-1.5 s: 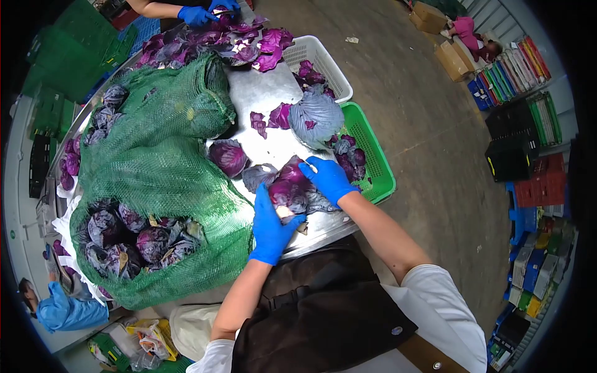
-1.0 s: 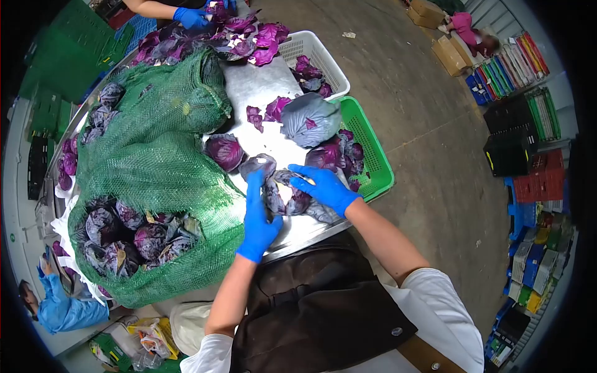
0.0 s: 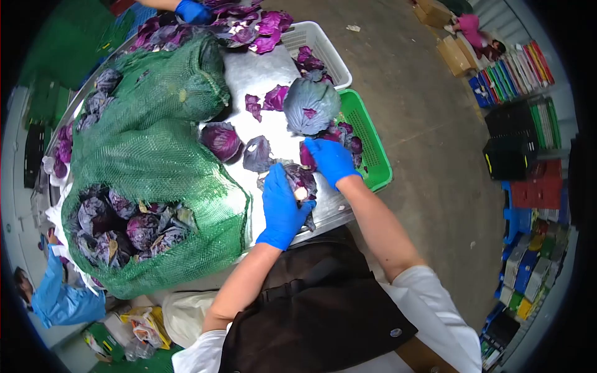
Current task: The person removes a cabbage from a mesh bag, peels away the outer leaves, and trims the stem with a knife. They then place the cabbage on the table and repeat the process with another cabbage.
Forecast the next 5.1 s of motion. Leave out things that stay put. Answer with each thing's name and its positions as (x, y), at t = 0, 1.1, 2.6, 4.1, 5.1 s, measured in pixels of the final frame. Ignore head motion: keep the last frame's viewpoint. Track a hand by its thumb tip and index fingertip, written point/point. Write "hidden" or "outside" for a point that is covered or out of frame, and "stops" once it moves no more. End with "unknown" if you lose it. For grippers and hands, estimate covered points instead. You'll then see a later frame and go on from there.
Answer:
knife with wooden handle: hidden (305, 170) (293, 138) (283, 162) (299, 169)
left hand: (308, 199)/(274, 163) (295, 201)/(258, 164) (294, 214)/(264, 174) (293, 213)/(266, 171) (307, 205)/(270, 169)
right hand: (303, 142)/(311, 148) (292, 177)/(303, 168) (290, 155)/(299, 141) (283, 181)/(294, 169) (304, 182)/(309, 174)

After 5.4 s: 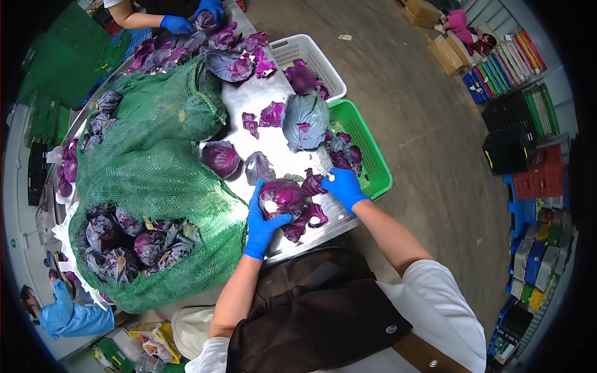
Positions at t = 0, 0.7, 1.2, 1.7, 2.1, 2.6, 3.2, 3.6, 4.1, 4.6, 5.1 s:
small red cabbage: (281, 200) (286, 189) (288, 188) (288, 189) (288, 213) (288, 204) (290, 205) (286, 218) (285, 219) (280, 204) (264, 196)
knife with wooden handle: (326, 176) (300, 183) (289, 174) (300, 172) (315, 148) (308, 191) (301, 181) (301, 184) (284, 187) (290, 158) (291, 175)
purple cabbage leaf with stem piece: hidden hidden hidden hidden (307, 151) (320, 152) stops
left hand: (292, 218)/(264, 182) (305, 198)/(271, 172) (301, 196)/(278, 176) (302, 198)/(271, 172) (299, 235)/(263, 199) (295, 226)/(265, 186) (306, 217)/(261, 188) (298, 238)/(279, 209) (294, 234)/(275, 207) (286, 226)/(269, 185) (284, 213)/(246, 177)
right hand: (322, 179)/(326, 178) (307, 192)/(310, 162) (293, 181)/(293, 166) (301, 181)/(298, 160) (311, 157)/(318, 154) (305, 203)/(307, 199) (296, 189)/(302, 186) (302, 190)/(306, 183) (284, 197)/(285, 189) (288, 173)/(294, 179) (289, 195)/(294, 184)

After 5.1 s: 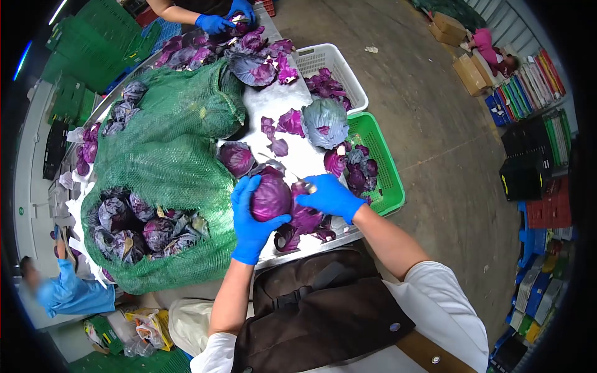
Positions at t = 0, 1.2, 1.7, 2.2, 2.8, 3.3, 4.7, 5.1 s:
small red cabbage: (269, 198) (72, 246) (66, 239) (60, 230) hidden hidden hidden hidden
large red cabbage: (183, 243) (183, 243) (183, 243) (183, 243) (183, 243) (187, 259) (218, 211) (270, 204)
knife with wooden handle: (299, 181) (289, 186) (295, 185) (303, 190) (176, 237) (201, 231) (270, 209) (311, 197)
green mesh bag of cabbages: (164, 206) (164, 206) (164, 206) (164, 206) (167, 222) (166, 209) stops
left hand: (289, 217)/(256, 179) (68, 265)/(69, 245) (67, 240)/(69, 227) (111, 239)/(116, 232) (173, 277)/(171, 280) (183, 278)/(172, 271) (203, 242)/(178, 209) (270, 214)/(241, 187)
right hand: (295, 200)/(302, 190) (287, 200)/(288, 203) (293, 199)/(293, 202) (295, 193)/(302, 191) (183, 246)/(183, 233) (203, 246)/(203, 232) (254, 235)/(257, 201) (308, 208)/(311, 201)

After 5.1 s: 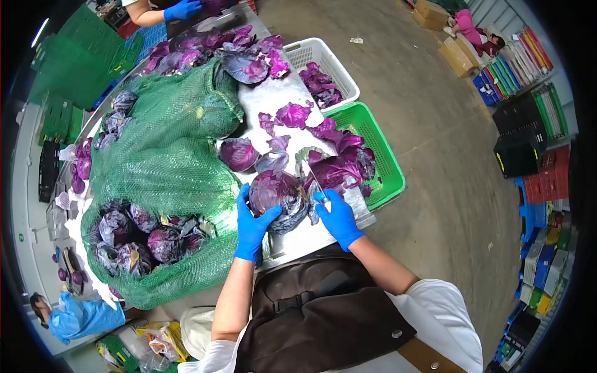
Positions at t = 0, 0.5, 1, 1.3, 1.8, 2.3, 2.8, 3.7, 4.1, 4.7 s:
large red cabbage: (278, 199) (277, 196) (281, 195) (276, 182) (279, 191) (291, 191) (295, 187) (284, 209) (296, 216) (293, 205)
knife with wooden handle: (319, 187) (305, 199) (315, 201) (308, 189) (308, 193) (327, 188) (325, 181) (350, 163) (376, 144) (312, 193)
left hand: (280, 209)/(247, 185) (285, 204)/(244, 180) (298, 206)/(251, 183) (284, 182)/(250, 168) (290, 195)/(247, 175) (299, 190)/(266, 171) (314, 189)/(277, 161) (303, 232)/(270, 192) (302, 246)/(300, 195) (314, 219)/(265, 191)
right hand: (317, 199)/(320, 191) (307, 216)/(311, 206) (314, 214)/(322, 205) (307, 199)/(313, 194) (309, 203)/(309, 195) (322, 196)/(322, 178) (331, 190)/(334, 183) (352, 168)/(354, 162) (380, 158)/(385, 154) (305, 200)/(317, 180)

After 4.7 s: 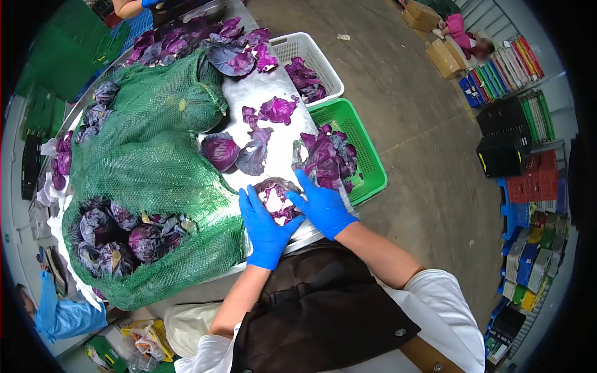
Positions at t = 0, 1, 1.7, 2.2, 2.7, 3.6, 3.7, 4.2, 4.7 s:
large red cabbage: (277, 202) (278, 195) (276, 194) (278, 187) (283, 190) (277, 183) (274, 182) (270, 186) (269, 181)
knife with wooden handle: (297, 190) (279, 183) (297, 178) (292, 166) (302, 177) (292, 149) (292, 160) (297, 141) (277, 163)
left hand: (299, 217)/(249, 188) (296, 214)/(254, 176) (282, 220)/(247, 176) (298, 202)/(251, 174) (277, 212)/(267, 161) (288, 203)/(246, 164) (290, 200)/(241, 163) (278, 208)/(243, 172) (280, 201)/(243, 160)
right hand: (290, 197)/(302, 177) (290, 195)/(297, 178) (291, 187)/(293, 171) (293, 164)/(300, 167) (288, 186)/(293, 160) (296, 161)/(307, 157) (284, 176)/(294, 158) (289, 146)/(298, 147) (281, 177)/(290, 155)

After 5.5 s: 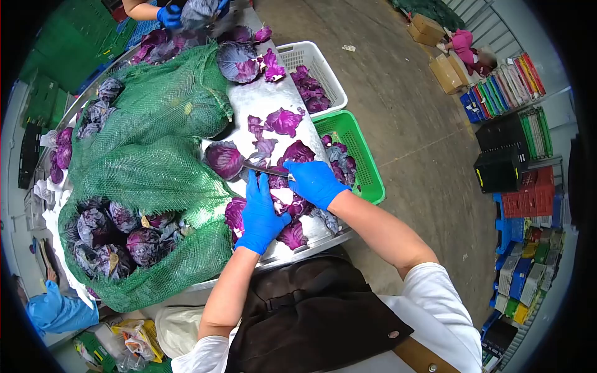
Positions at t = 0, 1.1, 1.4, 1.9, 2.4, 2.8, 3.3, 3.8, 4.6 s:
large red cabbage: (282, 194) (278, 198) (282, 199) (285, 201) (286, 194) (278, 239) (278, 236) (243, 231) (266, 242)
knife with wooden handle: (273, 172) (303, 191) (312, 184) (251, 179) (287, 147) (290, 166) (306, 229) (285, 189) (291, 187)
left hand: (288, 214)/(263, 170) (285, 207)/(254, 178) (284, 207)/(257, 172) (289, 208)/(260, 171) (296, 192)/(266, 165) (286, 251)/(264, 221) (284, 253)/(269, 218) (221, 239)/(225, 221) (270, 226)/(240, 210)
right hand: (291, 181)/(291, 171) (311, 195)/(330, 192) (313, 182)/(324, 184) (272, 179)/(265, 160) (279, 166)/(287, 159) (283, 174)/(291, 162) (297, 239)/(291, 217) (274, 210)/(274, 191) (283, 210)/(287, 175)

